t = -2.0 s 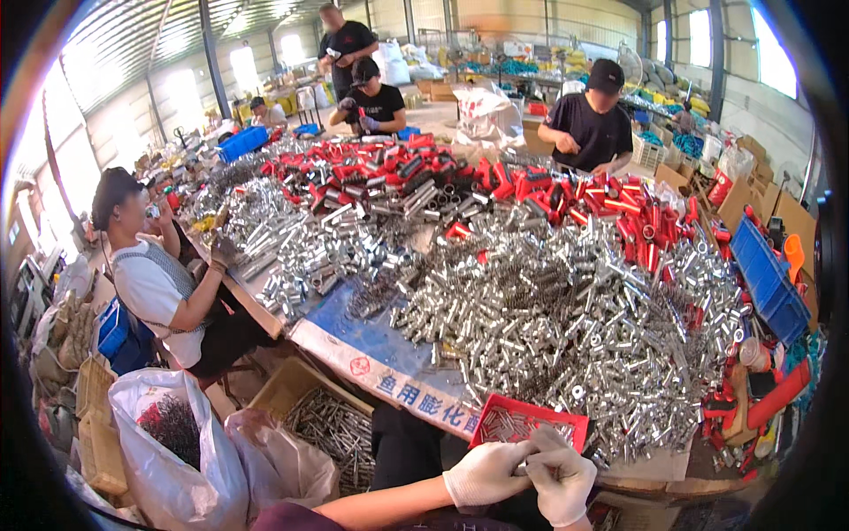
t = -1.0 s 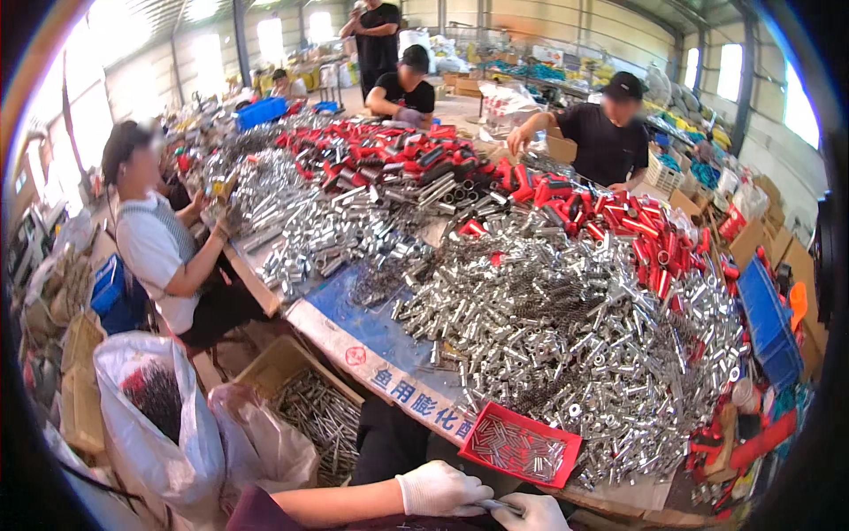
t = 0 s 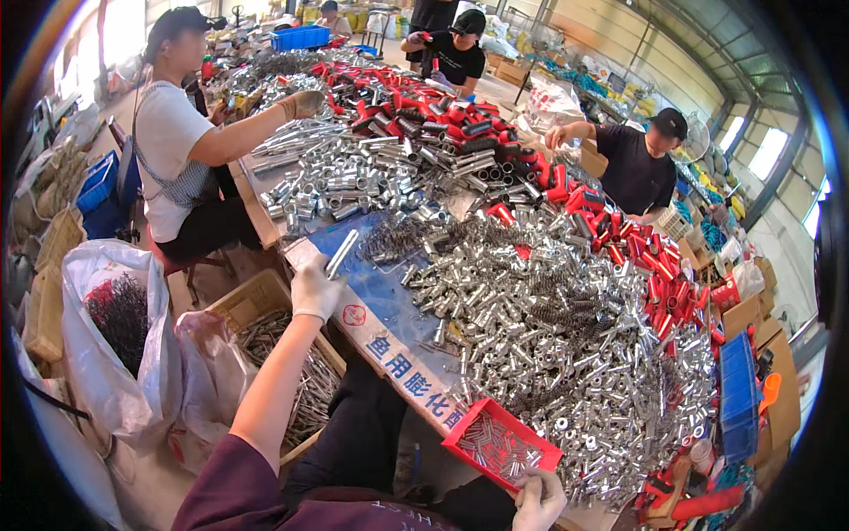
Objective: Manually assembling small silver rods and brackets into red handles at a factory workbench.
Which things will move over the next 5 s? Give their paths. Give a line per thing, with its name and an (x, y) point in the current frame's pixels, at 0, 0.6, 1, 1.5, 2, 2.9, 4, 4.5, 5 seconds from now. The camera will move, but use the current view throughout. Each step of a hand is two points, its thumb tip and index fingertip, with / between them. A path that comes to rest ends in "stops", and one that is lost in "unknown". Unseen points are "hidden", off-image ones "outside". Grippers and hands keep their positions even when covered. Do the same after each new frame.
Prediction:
silver stepped rod: (340, 255) (488, 448) (491, 492) (491, 379) (457, 354) (468, 374) (477, 383) (475, 378) (470, 365)
silver metal tube: hidden hidden hidden hidden hidden hidden hidden (562, 171) (668, 265)
left hand: (342, 275)/(328, 267) (475, 469)/(473, 452) (478, 503)/(499, 473) (477, 385)/(467, 398) (447, 363)/(448, 362) (459, 382)/(456, 381) (469, 393)/(467, 391) (471, 387)/(465, 383) (464, 373)/(462, 371)
right hand: (536, 475)/(531, 467) (498, 476)/(517, 455) (492, 500)/(494, 485) (567, 471)/(584, 448) (665, 341)/(679, 331) (614, 248)/(619, 236) (457, 221)/(468, 216) (564, 184)/(560, 183) (649, 262)/(656, 263)

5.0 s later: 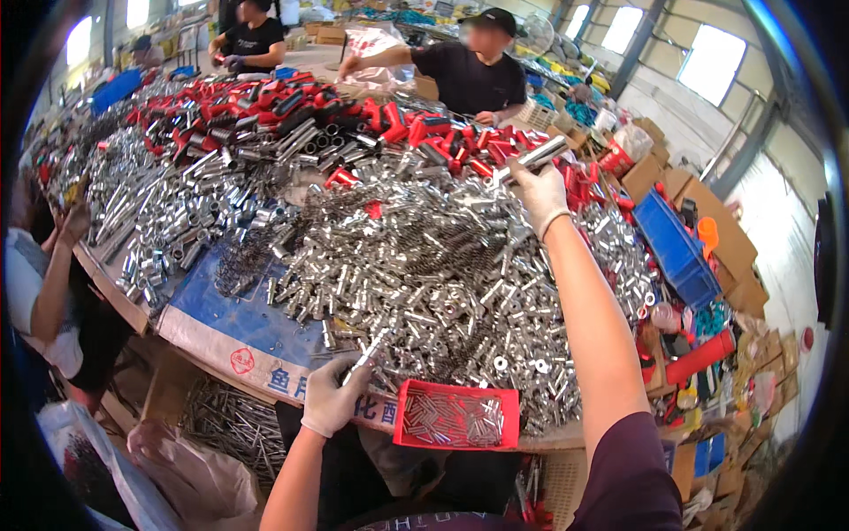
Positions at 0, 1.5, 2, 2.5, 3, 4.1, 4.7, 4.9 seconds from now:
silver stepped rod: (367, 356) (453, 482) (458, 491) (379, 466) (406, 456) (452, 453) (579, 433) (624, 398)
silver metal tube: (533, 158) (497, 469) (487, 474) (409, 437) (439, 429) (491, 419) (606, 391) (649, 366)
left hand: (366, 369)/(364, 365) (472, 497)/(449, 474) (476, 498)/(466, 472) (401, 472)/(387, 442) (427, 455)/(420, 431) (475, 452)/(468, 420) (367, 374)/(365, 349) (335, 355)/(332, 342)
right hand: (509, 164)/(518, 161) (528, 453)/(505, 459) (499, 462)/(481, 468) (462, 418)/(472, 413) (474, 432)/(475, 428) (486, 432)/(471, 417) (623, 384)/(603, 386) (665, 349)/(643, 361)

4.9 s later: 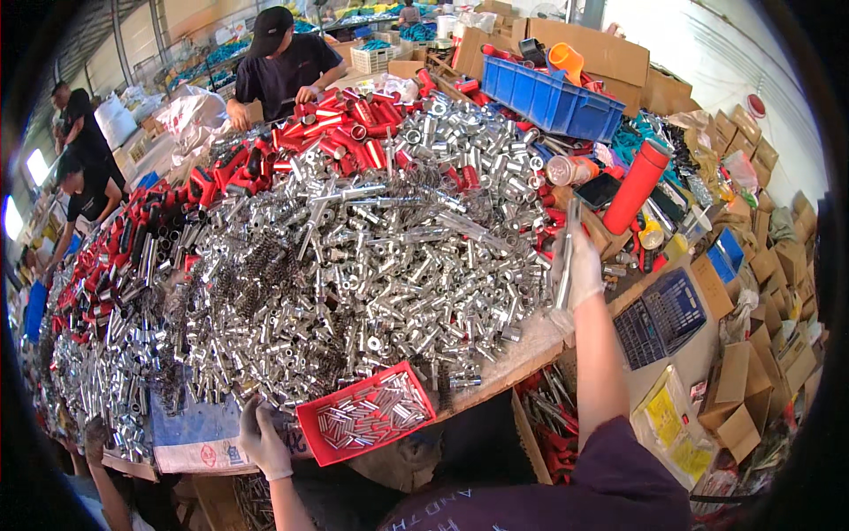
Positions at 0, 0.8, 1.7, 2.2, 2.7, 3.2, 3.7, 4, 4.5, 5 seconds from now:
silver metal tube: (570, 239) (493, 156) (368, 433) hidden hidden hidden hidden hidden hidden hidden
red cylindrical sleeve: hidden hidden (318, 456) (367, 397) (379, 401) (387, 418) (418, 393) (422, 391) (429, 386) (436, 381)
red and black pistol-grip handle: hidden hidden hidden hidden hidden hidden hidden hidden (125, 234) (169, 292)
left hand: (258, 409)/(254, 399) (272, 411)/(271, 409) (287, 459)/(301, 448) (326, 379)/(322, 356) (314, 394)/(317, 381) (358, 389)/(370, 373) (246, 262)/(244, 239) (134, 291)/(125, 293) (156, 239)/(136, 237) (173, 306)/(161, 293)
right hand: (578, 210)/(561, 237) (485, 175)/(499, 167) (382, 461)/(384, 456) (358, 430)/(358, 401) (370, 436)/(368, 411) (377, 444)/(376, 422) (387, 425)/(393, 395) (408, 423)/(398, 403) (439, 437)/(434, 410) (413, 418)/(409, 397)

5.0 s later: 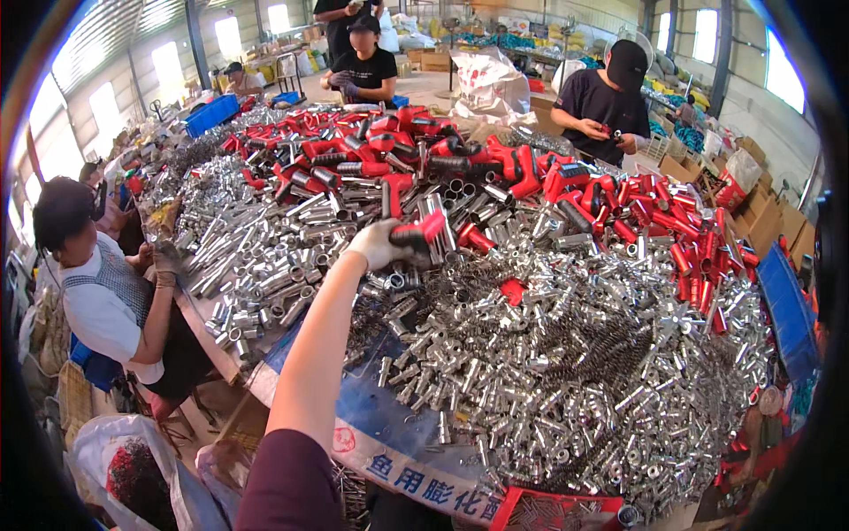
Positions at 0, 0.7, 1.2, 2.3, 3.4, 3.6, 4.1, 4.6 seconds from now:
red cylindrical sleeve: (621, 519) outside outside outside outside outside outside outside
red and black pistol-grip handle: (417, 234) (580, 488) outside (648, 486) (578, 502) (568, 495) (594, 507) (634, 462)
left hand: (413, 253)/(404, 226) (545, 525)/(565, 464) outside outside/(642, 476) (609, 507)/(576, 504) (596, 512)/(565, 500) (622, 530)/(622, 503) (630, 507)/(619, 509)
right hand: outside/(587, 516) outside/(572, 524) outside outside outside outside outside outside

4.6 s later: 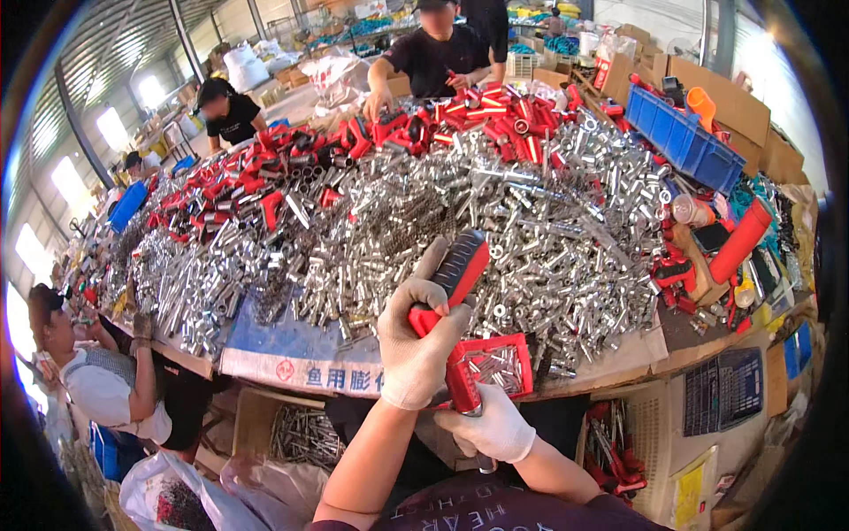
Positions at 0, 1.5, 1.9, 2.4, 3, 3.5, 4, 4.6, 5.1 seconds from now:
silver stepped rod: (486, 463) hidden hidden hidden hidden hidden (477, 375) (459, 362) (468, 361)
silver metal tube: hidden hidden hidden hidden hidden hidden (530, 375) (509, 363) (513, 367)
red cylindrical sleeve: (464, 390) (454, 443) (443, 417) (451, 424) (467, 402) (455, 399) (572, 376) (555, 363) (558, 374)
red and black pistol-grip handle: (451, 279) (397, 362) (440, 321) (458, 327) (472, 299) (465, 300) (611, 378) (588, 362) (595, 379)
small silver nozzle fitting: hidden hidden hidden hidden hidden hidden (355, 312) (426, 359) (434, 354)
left hand: (461, 313)/(441, 313) (325, 295)/(355, 323) (377, 322)/(460, 308) (398, 334)/(478, 306) (448, 298)/(476, 279) (428, 301)/(466, 282) (361, 314)/(350, 313) (414, 361)/(415, 359) (371, 299)/(373, 277)
right hand: (435, 418)/(433, 407) (436, 483)/(420, 470) (447, 452)/(421, 450) (470, 467)/(466, 483) (456, 447)/(457, 454) (433, 437)/(445, 443) (527, 363)/(488, 370) (501, 354)/(472, 345) (504, 360)/(484, 344)

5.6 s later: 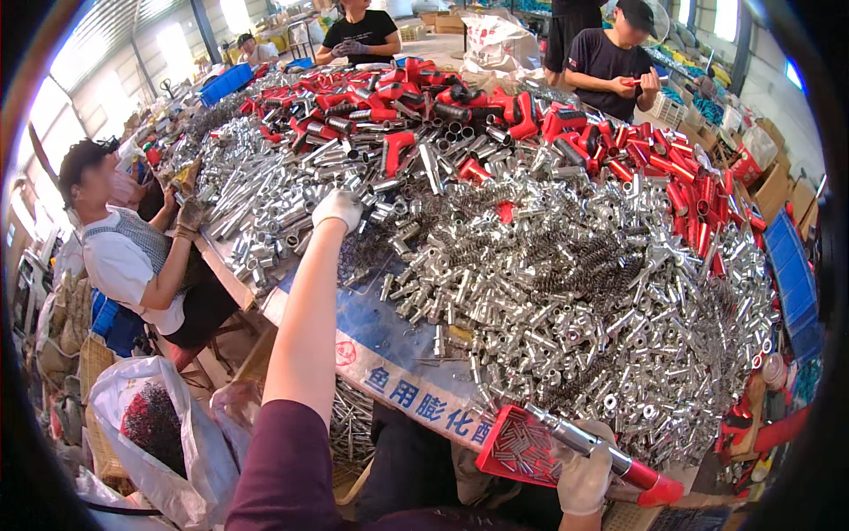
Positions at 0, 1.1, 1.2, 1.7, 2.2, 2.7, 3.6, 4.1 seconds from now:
silver stepped rod: (568, 433) (550, 480) (553, 493) (566, 504) (568, 504) (555, 530) hidden hidden
silver metal tube: (608, 455) (604, 496) (604, 505) (605, 516) (605, 515) (599, 530) (502, 490) hidden
red cylindrical sleeve: (641, 477) (647, 506) (649, 513) (643, 524) (639, 523) (646, 525) (519, 501) (493, 498)
red and black pistol-grip handle: (662, 493) (677, 510) (681, 516) (668, 530) (664, 530) (683, 521) hidden hidden
ribbed silver end cap: (348, 196) (523, 470) (533, 489) (543, 498) (545, 496) (520, 528) hidden hidden
left hand: (358, 205)/(355, 201) (518, 475)/(546, 451) (531, 499)/(557, 476) (543, 509)/(553, 483) (536, 512)/(579, 465) outside/(553, 520) (482, 457)/(487, 443) (482, 455)/(484, 447)
right hand: (605, 442)/(587, 425) (559, 501)/(573, 474) (555, 510)/(572, 484) (563, 514)/(577, 489) (564, 512)/(571, 490) outside/(558, 516) (509, 509)/(522, 498) (488, 504)/(502, 493)

